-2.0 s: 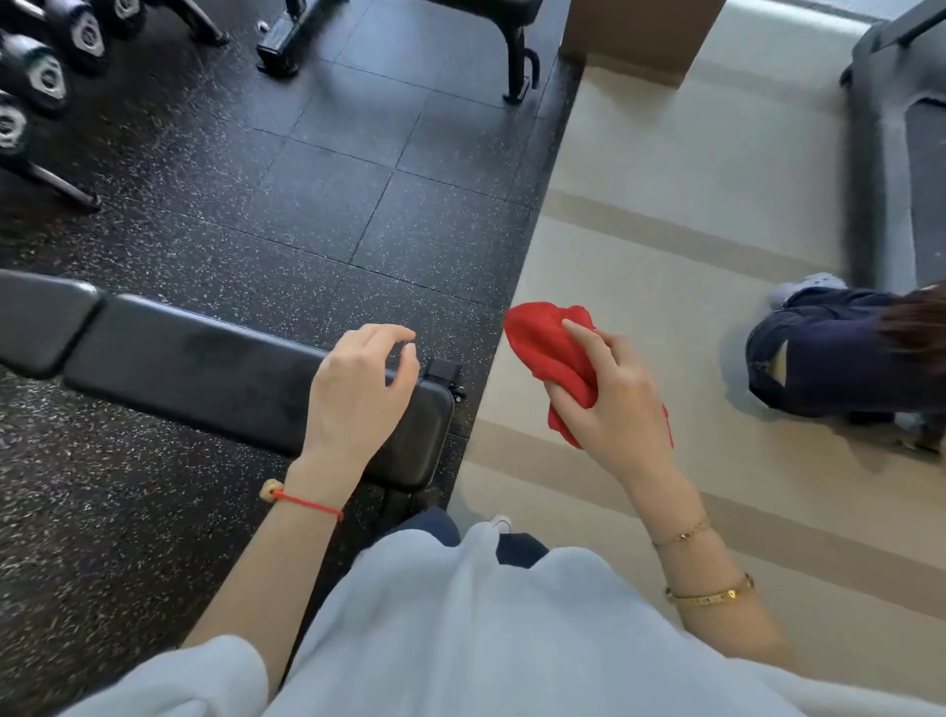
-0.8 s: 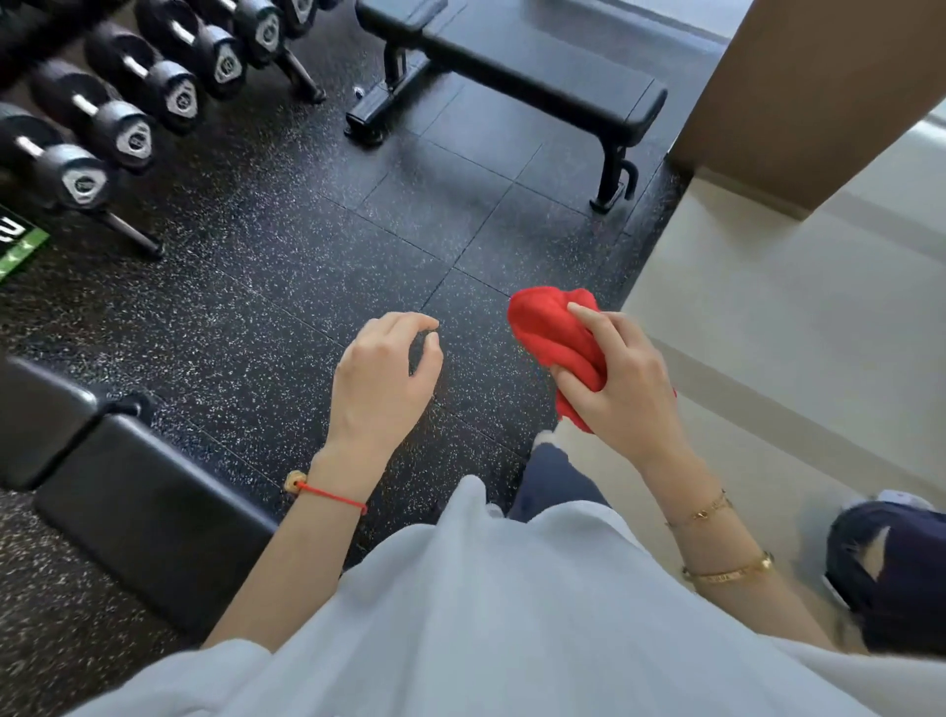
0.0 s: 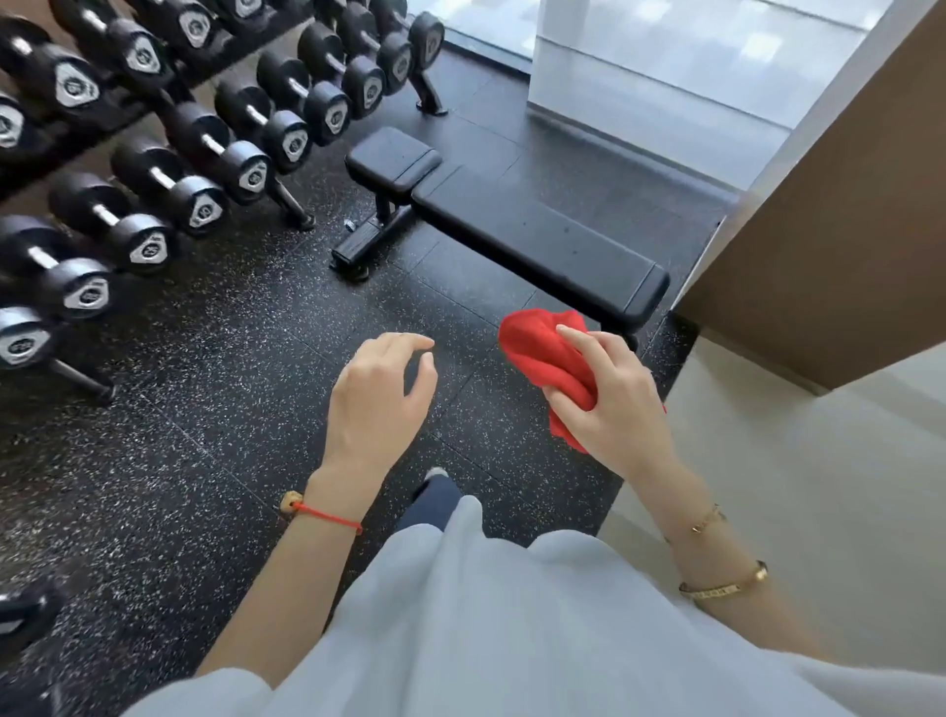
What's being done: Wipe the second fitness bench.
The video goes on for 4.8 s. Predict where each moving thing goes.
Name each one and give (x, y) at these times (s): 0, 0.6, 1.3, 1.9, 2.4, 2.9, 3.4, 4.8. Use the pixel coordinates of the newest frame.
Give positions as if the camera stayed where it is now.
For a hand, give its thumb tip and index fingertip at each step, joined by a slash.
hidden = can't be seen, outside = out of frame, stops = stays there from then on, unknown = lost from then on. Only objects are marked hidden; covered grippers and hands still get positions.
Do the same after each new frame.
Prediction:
red cleaning cloth: (562, 370) (534, 162) (591, 158) (584, 244) (579, 255) (588, 255) (584, 248) (594, 264)
left hand: (421, 358)/(425, 347) (434, 122)/(439, 118) (529, 108)/(536, 106) (539, 228)/(545, 223) (540, 244)/(546, 239) (538, 245)/(544, 241) (537, 245)/(544, 241) (543, 251)/(547, 243)
right hand: (553, 390)/(560, 334) (521, 169)/(542, 140) (580, 163)/(596, 148) (573, 246)/(587, 234) (564, 255)/(572, 243) (574, 254)/(583, 243) (570, 247)/(578, 235) (584, 267)/(590, 254)

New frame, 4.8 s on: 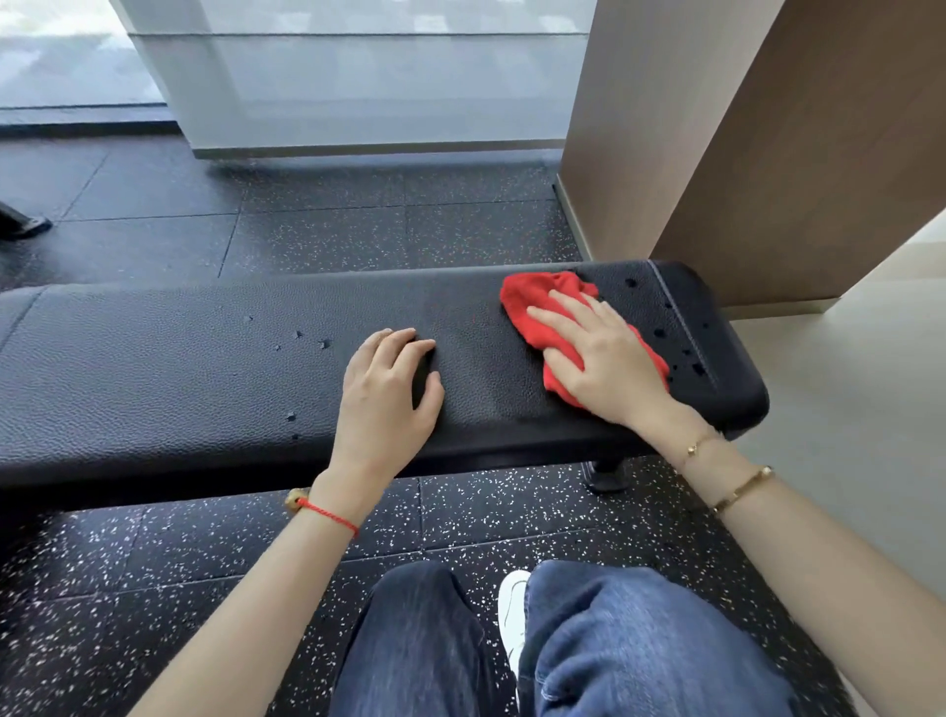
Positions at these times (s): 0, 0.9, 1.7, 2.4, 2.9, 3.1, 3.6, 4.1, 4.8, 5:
red cleaning cloth: (569, 328) (581, 326) (684, 309) (592, 327) (610, 332) (507, 369) (585, 299) (614, 287) (650, 347) (690, 364)
right hand: (551, 349)/(537, 310) (556, 352)/(544, 312) (654, 321)/(655, 287) (558, 346)/(552, 306) (577, 350)/(574, 307) (483, 405)/(465, 355) (549, 317)/(546, 278) (576, 295)/(579, 262) (616, 366)/(615, 323) (675, 386)/(676, 342)

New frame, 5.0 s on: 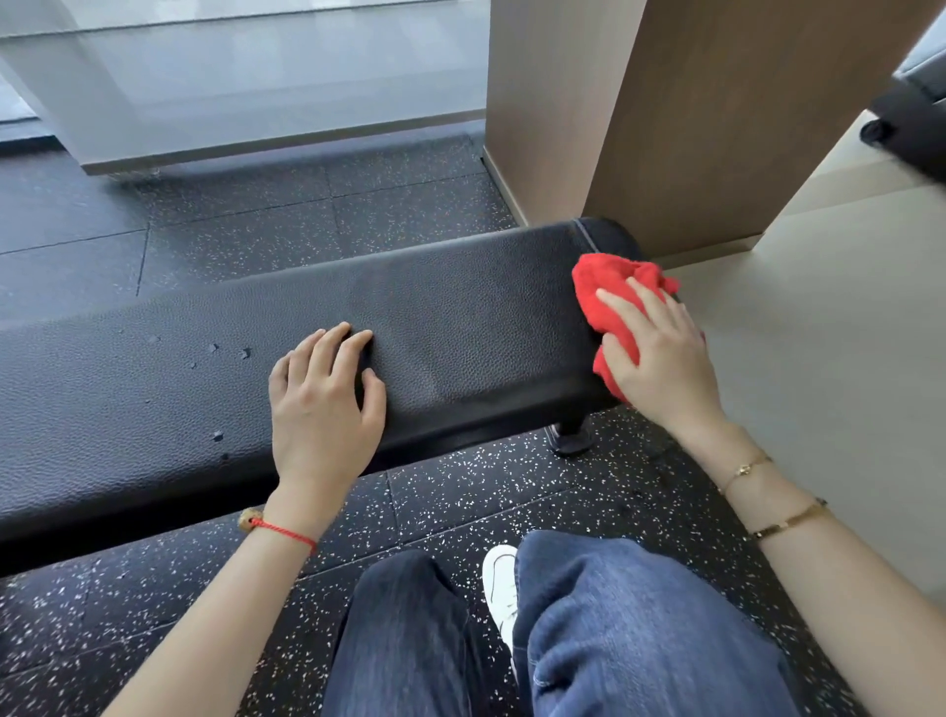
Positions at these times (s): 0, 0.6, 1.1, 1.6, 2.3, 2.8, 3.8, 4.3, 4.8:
red cleaning cloth: (624, 313) (604, 242) (499, 295) (499, 306) (505, 266) (416, 292) (274, 306) (217, 339) (209, 333)
left hand: (363, 372)/(356, 338) (363, 372)/(355, 338) (363, 372)/(355, 338) (364, 372)/(356, 339) (363, 370)/(355, 339) (164, 397)/(158, 361) (107, 414)/(116, 385) stops
right hand: (612, 337)/(608, 294) (576, 250)/(572, 219) (488, 318)/(463, 282) (484, 330)/(462, 292) (478, 284)/(465, 249) (396, 314)/(371, 278) (256, 333)/(223, 300) (215, 368)/(168, 340) (199, 364)/(157, 334)

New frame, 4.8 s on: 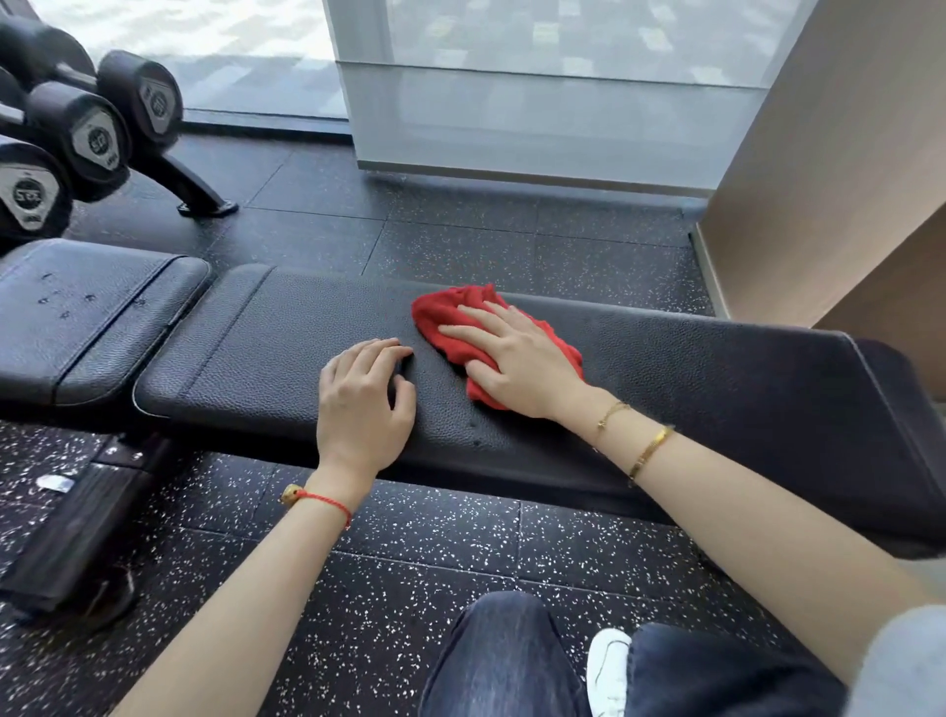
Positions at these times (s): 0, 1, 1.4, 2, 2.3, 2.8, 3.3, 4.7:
red cleaning cloth: (485, 339) (535, 387) (680, 372) (716, 364) (729, 404) (714, 415) (663, 403) (893, 433)
left hand: (399, 378)/(405, 355) (402, 384)/(405, 358) (454, 380)/(449, 362) (556, 405)/(544, 375) (555, 406)/(544, 373) (556, 408)/(543, 372) (556, 409)/(544, 375) (632, 414)/(621, 380)
right hand: (470, 361)/(447, 326) (507, 413)/(498, 362) (626, 379)/(635, 336) (668, 374)/(669, 333) (700, 423)/(688, 376) (684, 441)/(665, 390) (638, 434)/(619, 385) (853, 439)/(853, 397)

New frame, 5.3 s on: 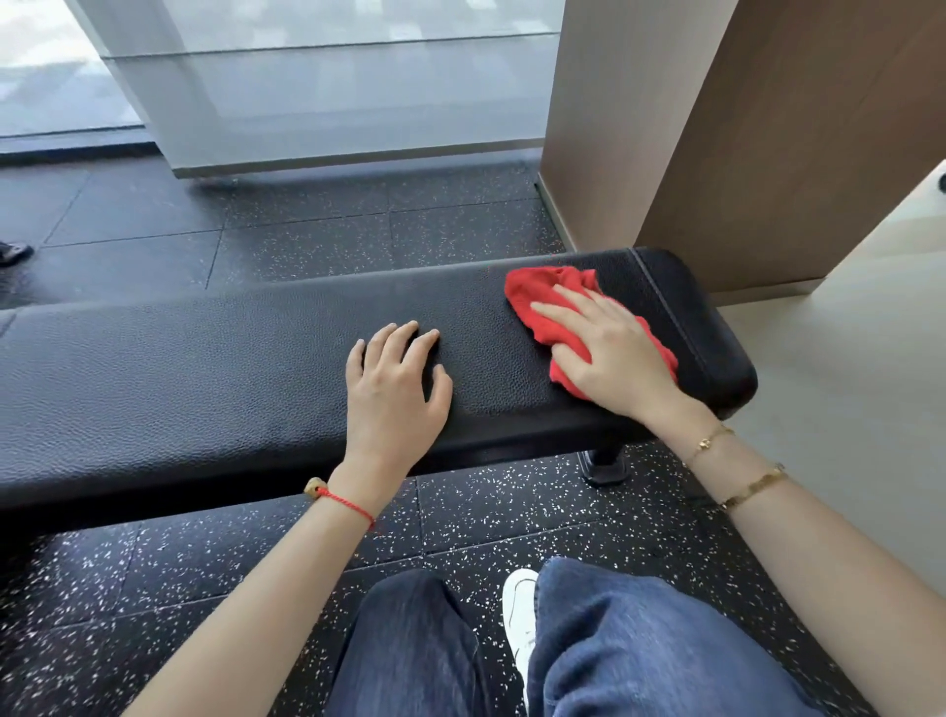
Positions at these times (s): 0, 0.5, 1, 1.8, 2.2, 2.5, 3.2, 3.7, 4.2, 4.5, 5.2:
red cleaning cloth: (576, 324) (448, 361) (391, 331) (345, 346) (187, 361) (256, 372) (242, 348) (130, 345) (33, 377) (32, 321) outside
left hand: (433, 367)/(426, 337) (267, 400)/(265, 377) (258, 408)/(261, 383) (167, 398)/(174, 364) outside/(12, 377) outside/(8, 388) outside/(7, 397) outside outside outside outside
right hand: (559, 349)/(541, 310) (432, 397)/(406, 355) (356, 357)/(344, 315) (328, 382)/(294, 340) (143, 400)/(125, 352) (225, 398)/(222, 349) (202, 363)/(220, 317) (106, 371)/(100, 325) (25, 415)/outside outside outside

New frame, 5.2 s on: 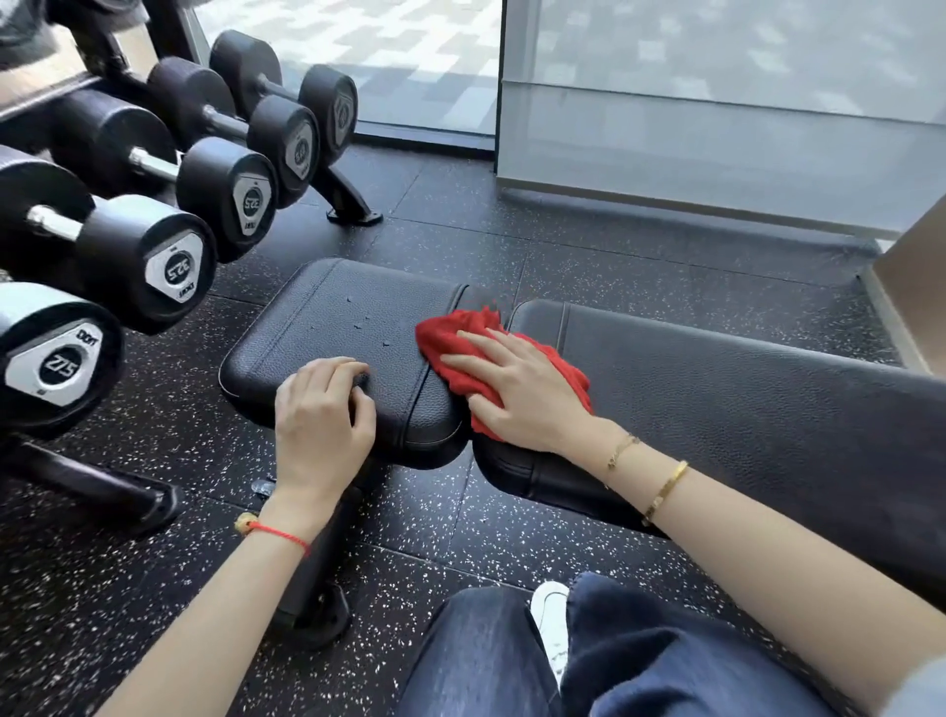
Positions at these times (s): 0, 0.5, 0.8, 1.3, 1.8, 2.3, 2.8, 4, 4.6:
red cleaning cloth: (491, 364) (461, 330) (459, 315) (426, 308) (372, 328) (364, 349) (342, 318) (460, 323) (432, 333)
left hand: (354, 394)/(358, 371) (326, 367)/(333, 348) (324, 367)/(335, 350) (295, 378)/(302, 358) (242, 378)/(239, 351) (243, 381)/(238, 353) (245, 381)/(240, 353) (341, 362)/(344, 344) (343, 364)/(347, 342)
right hand: (471, 395)/(446, 358) (439, 354)/(420, 322) (436, 331)/(421, 301) (403, 323)/(388, 294) (361, 350)/(334, 322) (359, 381)/(326, 350) (321, 349)/(299, 316) (431, 342)/(422, 306) (422, 361)/(392, 332)

